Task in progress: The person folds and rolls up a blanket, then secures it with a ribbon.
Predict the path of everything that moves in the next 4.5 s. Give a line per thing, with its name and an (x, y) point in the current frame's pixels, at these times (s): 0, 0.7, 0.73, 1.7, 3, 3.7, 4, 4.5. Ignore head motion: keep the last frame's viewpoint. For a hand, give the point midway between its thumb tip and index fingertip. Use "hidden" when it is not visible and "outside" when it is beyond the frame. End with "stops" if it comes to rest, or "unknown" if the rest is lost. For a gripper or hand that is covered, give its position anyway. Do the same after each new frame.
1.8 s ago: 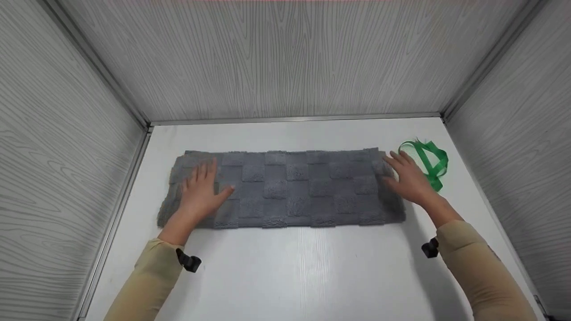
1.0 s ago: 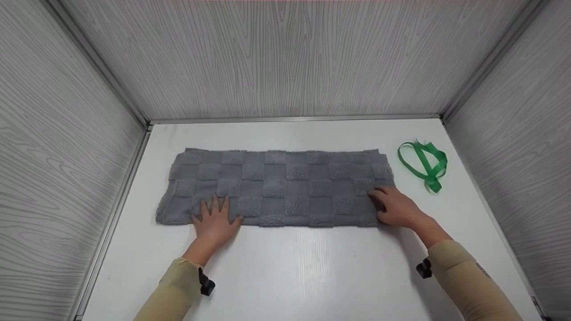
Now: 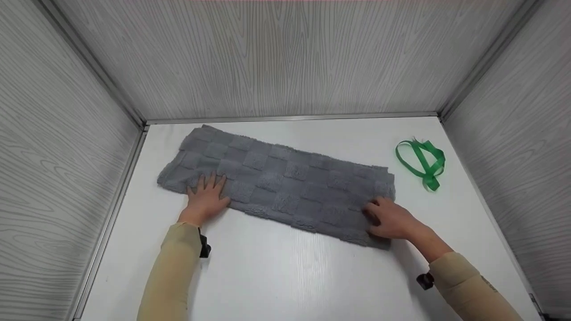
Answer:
left hand: (223, 182) (263, 192) (268, 193) (367, 251) (377, 243) (358, 216) (348, 205) (350, 224)
right hand: (361, 214) (379, 184) (380, 182) (378, 171) (381, 169) (384, 175) (382, 170) (393, 160)

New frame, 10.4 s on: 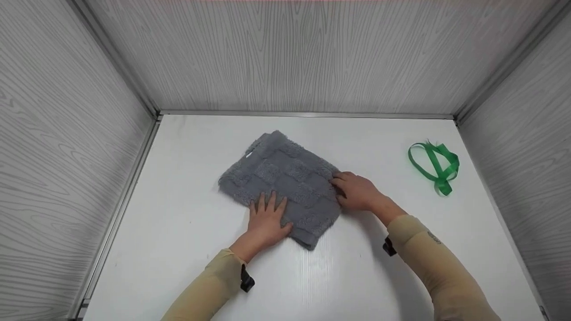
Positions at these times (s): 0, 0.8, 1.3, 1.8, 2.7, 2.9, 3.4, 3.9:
gray checkered blanket: (284, 187) (305, 179) (315, 179) (315, 180) (315, 179) (314, 180) (314, 175) (314, 170)
left hand: (285, 205) (288, 187) (291, 181) (291, 186) (283, 211) (282, 206) (281, 205) (276, 195)
right hand: (330, 182) (344, 196) (347, 207) (345, 203) (340, 216) (341, 212) (346, 202) (348, 192)

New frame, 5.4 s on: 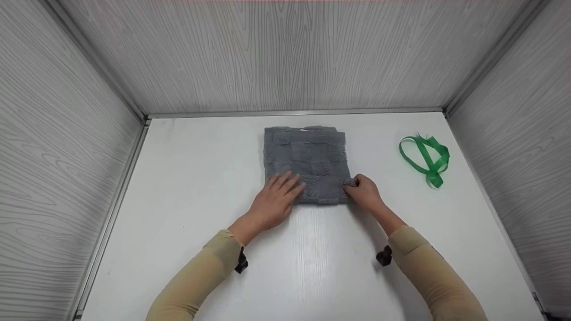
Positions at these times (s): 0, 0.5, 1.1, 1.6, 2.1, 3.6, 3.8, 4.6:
gray checkered blanket: (306, 167) (306, 167) (306, 167) (306, 166) (306, 167) (308, 181) stops
left hand: (292, 185) (295, 199) (286, 190) (278, 183) (272, 181) (270, 178) (273, 174) unknown
right hand: (345, 183) (342, 174) (336, 188) (336, 184) (341, 183) (343, 179) (342, 180) (330, 183)

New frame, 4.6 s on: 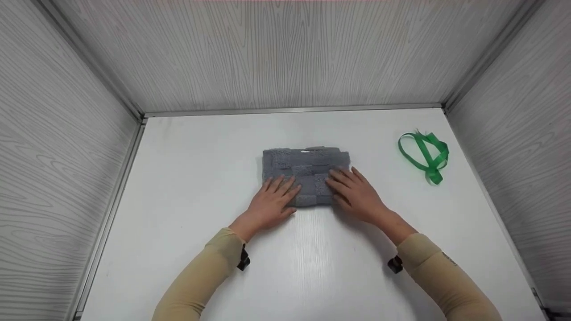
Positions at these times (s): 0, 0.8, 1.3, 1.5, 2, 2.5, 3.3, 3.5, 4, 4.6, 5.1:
gray checkered blanket: (307, 178) (307, 180) (309, 183) (309, 184) (308, 188) (308, 187) (310, 188) (309, 189) (310, 190) (312, 196) (315, 201)
right hand: (329, 181) (333, 185) (344, 177) (345, 172) (342, 167) (340, 169) (326, 182) (328, 185) (337, 184) (337, 171) (328, 166)

